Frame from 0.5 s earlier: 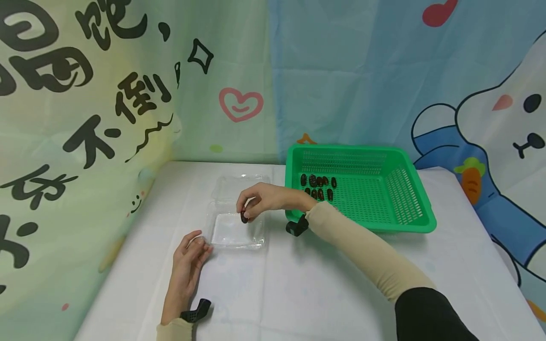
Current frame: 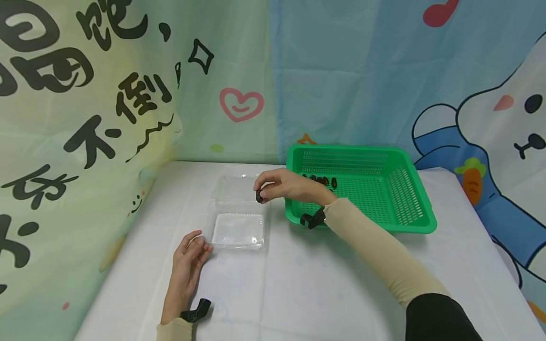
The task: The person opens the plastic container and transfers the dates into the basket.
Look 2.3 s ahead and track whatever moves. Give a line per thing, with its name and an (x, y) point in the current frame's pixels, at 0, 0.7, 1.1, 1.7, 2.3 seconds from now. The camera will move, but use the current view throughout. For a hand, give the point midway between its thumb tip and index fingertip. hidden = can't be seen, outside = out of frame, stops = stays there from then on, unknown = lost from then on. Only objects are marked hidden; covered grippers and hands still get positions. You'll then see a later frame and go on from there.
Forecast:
dark brown date: (259, 197) (311, 180) (330, 184) (342, 192) (336, 196)
right hand: (266, 193) (316, 176) (334, 180) (346, 186) (345, 187)

